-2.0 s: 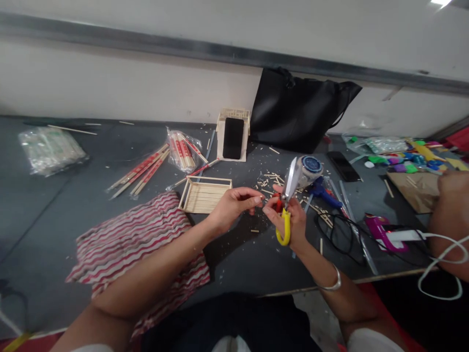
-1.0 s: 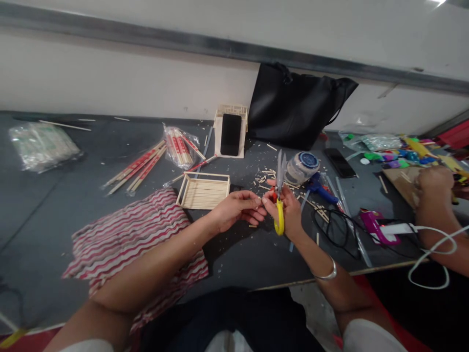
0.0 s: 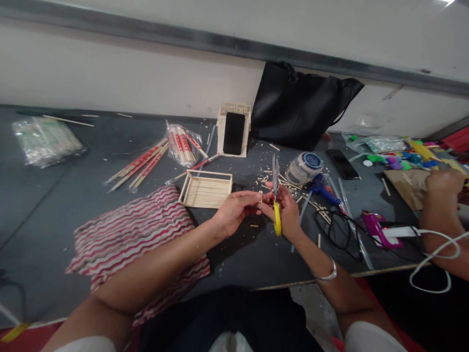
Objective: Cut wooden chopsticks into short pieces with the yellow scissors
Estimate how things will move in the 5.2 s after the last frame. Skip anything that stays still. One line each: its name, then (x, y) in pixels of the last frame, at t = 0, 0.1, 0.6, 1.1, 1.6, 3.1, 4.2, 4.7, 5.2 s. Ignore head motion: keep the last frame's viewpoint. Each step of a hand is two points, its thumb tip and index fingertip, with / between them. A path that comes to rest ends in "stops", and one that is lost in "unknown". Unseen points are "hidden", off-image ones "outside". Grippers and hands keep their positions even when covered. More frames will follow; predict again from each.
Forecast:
yellow and red handled scissors: (276, 198) (276, 199) (273, 199) (272, 198) (282, 195) (275, 185) (278, 194) (290, 179) (278, 168)
wooden chopstick segment: hidden hidden hidden hidden hidden hidden hidden (279, 191) (260, 187)
left hand: (266, 196)/(264, 197) (266, 196)/(264, 197) (265, 195)/(262, 197) (264, 197)/(261, 197) (264, 193)/(260, 195) (242, 207)/(242, 212) (256, 196)/(259, 199) (265, 193)/(262, 197) (263, 190)/(264, 195)
right hand: (257, 205)/(266, 186) (256, 205)/(265, 185) (255, 206)/(263, 185) (255, 206)/(264, 186) (263, 196)/(270, 182) (278, 192)/(272, 176) (279, 196)/(271, 182) (275, 186)/(276, 174) (263, 177)/(264, 159)

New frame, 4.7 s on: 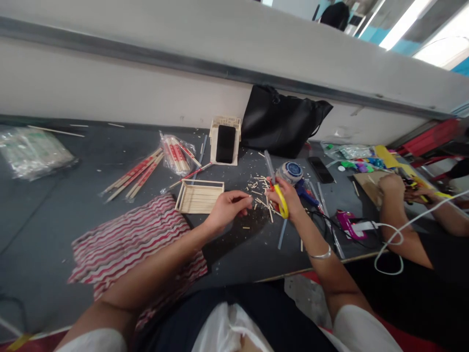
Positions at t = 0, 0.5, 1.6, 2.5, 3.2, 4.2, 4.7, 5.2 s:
yellow and red handled scissors: (276, 185) (264, 177) (259, 188) (267, 179) (266, 179) (266, 180) (258, 208) (257, 207)
wooden chopstick segment: (267, 196) (250, 193) (247, 190) (248, 197) (248, 197) (247, 184) (245, 183) (244, 188)
left hand: (254, 198)/(252, 202) (252, 196)/(253, 200) (248, 191)/(252, 190) (253, 195)/(252, 200) (252, 197)/(253, 202) (249, 190)/(245, 197) (240, 187)/(240, 198) (237, 192)/(240, 199)
right hand: (263, 191)/(264, 180) (252, 185)/(253, 168) (247, 190)/(248, 180) (249, 185)/(258, 173) (248, 185)/(258, 174) (254, 183)/(256, 173) (247, 217)/(246, 203) (246, 212)/(243, 207)

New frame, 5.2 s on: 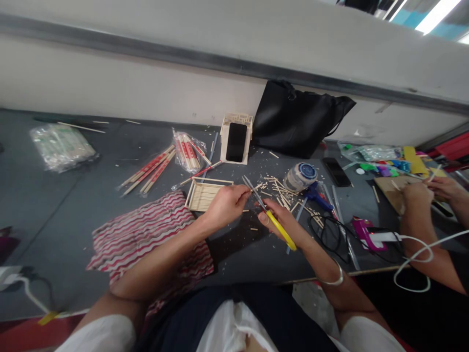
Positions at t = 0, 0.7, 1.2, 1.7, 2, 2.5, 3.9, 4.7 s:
yellow and red handled scissors: (267, 210) (278, 218) (273, 223) (273, 225) (273, 226) (273, 229) (282, 221) (282, 190)
wooden chopstick segment: (254, 189) (263, 202) (258, 205) (262, 208) (263, 209) hidden (261, 199) (259, 200)
left hand: (246, 193)/(249, 200) (256, 195)/(256, 200) (260, 207)/(259, 212) (258, 209)/(258, 215) (260, 211)/(258, 220) (260, 214)/(258, 221) (265, 195)/(259, 202) (263, 198)/(261, 205)
right hand: (255, 215)/(252, 209) (267, 220)/(267, 219) (260, 225)/(258, 221) (260, 227)/(259, 223) (261, 228)/(260, 228) (258, 233)/(264, 234) (269, 225)/(267, 219) (263, 197)/(269, 184)

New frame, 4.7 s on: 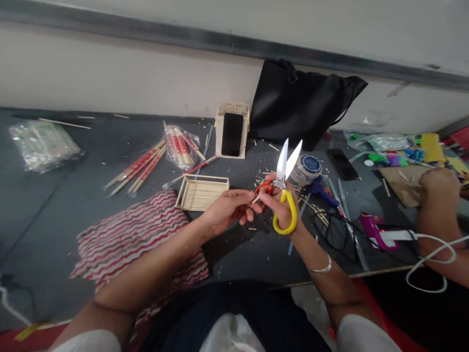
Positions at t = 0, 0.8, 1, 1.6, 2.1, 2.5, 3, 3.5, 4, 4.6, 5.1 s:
yellow and red handled scissors: (282, 187) (262, 200) (261, 198) (260, 198) stops
wooden chopstick segment: (256, 198) (242, 188) (241, 187) (238, 186) stops
left hand: (261, 197)/(259, 204) (248, 189)/(244, 188) (249, 189)/(245, 188) (249, 191)/(243, 188) (249, 193)/(241, 189) (250, 192)/(244, 189) (250, 191)/(244, 189) (249, 192)/(244, 188) (249, 192)/(243, 188) (248, 185)/(241, 189) (244, 186)/(238, 189)
right hand: (261, 194)/(268, 180) (258, 200)/(251, 187) (260, 200)/(253, 185) (260, 200)/(251, 184) (259, 200)/(251, 184) (259, 201)/(250, 185) (260, 199)/(252, 187) (260, 199)/(252, 186) (260, 200)/(251, 184) (259, 199)/(252, 186) (259, 200)/(250, 189)

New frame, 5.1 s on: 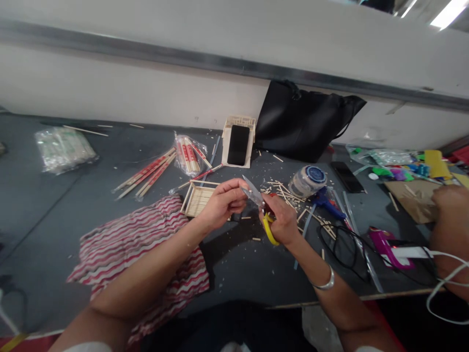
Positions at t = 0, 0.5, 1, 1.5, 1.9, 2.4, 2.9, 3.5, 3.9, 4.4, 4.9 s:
yellow and red handled scissors: (262, 205) (261, 205) (262, 205) (263, 205) (264, 204) (279, 204) (289, 197) (279, 205) (266, 205) stops
wooden chopstick segment: (245, 190) (243, 188) (243, 189) (243, 187) (244, 187) (258, 200) (265, 199) (259, 194) (250, 185) stops
left hand: (250, 192)/(244, 195) (248, 195)/(240, 197) (252, 191)/(240, 198) (252, 191)/(243, 196) (255, 191)/(245, 197) (264, 197)/(253, 207) (261, 199)/(257, 202) (257, 194)/(258, 198) (253, 184)/(249, 189) (257, 189)/(251, 195) (257, 190)/(253, 193)
right hand: (263, 208)/(255, 196) (263, 208)/(254, 195) (264, 210)/(254, 195) (265, 208)/(257, 194) (266, 209)/(257, 195) (265, 203)/(266, 190) (271, 200)/(276, 190) (266, 203)/(265, 194) (261, 204)/(257, 194) stops

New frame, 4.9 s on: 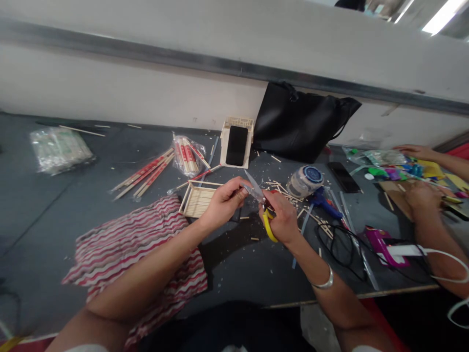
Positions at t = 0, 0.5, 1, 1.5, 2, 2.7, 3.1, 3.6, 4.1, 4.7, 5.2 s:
yellow and red handled scissors: (264, 202) (264, 203) (264, 203) (264, 202) (265, 202) (281, 201) (287, 195) (276, 199) (265, 204) stops
wooden chopstick segment: (245, 186) (243, 186) (243, 187) (244, 188) (244, 186) (259, 206) (264, 200) (245, 190) stops
left hand: (255, 190)/(251, 193) (254, 189)/(250, 195) (251, 191)/(249, 197) (253, 192)/(250, 193) (255, 191)/(247, 197) (268, 203)/(254, 211) (267, 204)/(262, 199) (256, 187)/(255, 190) (256, 190)/(248, 192) stops
right hand: (262, 205)/(256, 191) (265, 206)/(256, 192) (265, 206)/(256, 193) (265, 206)/(256, 193) (267, 205)/(258, 194) (261, 205)/(267, 191) (269, 197)/(273, 184) (259, 202)/(260, 192) (260, 203)/(255, 192) stops

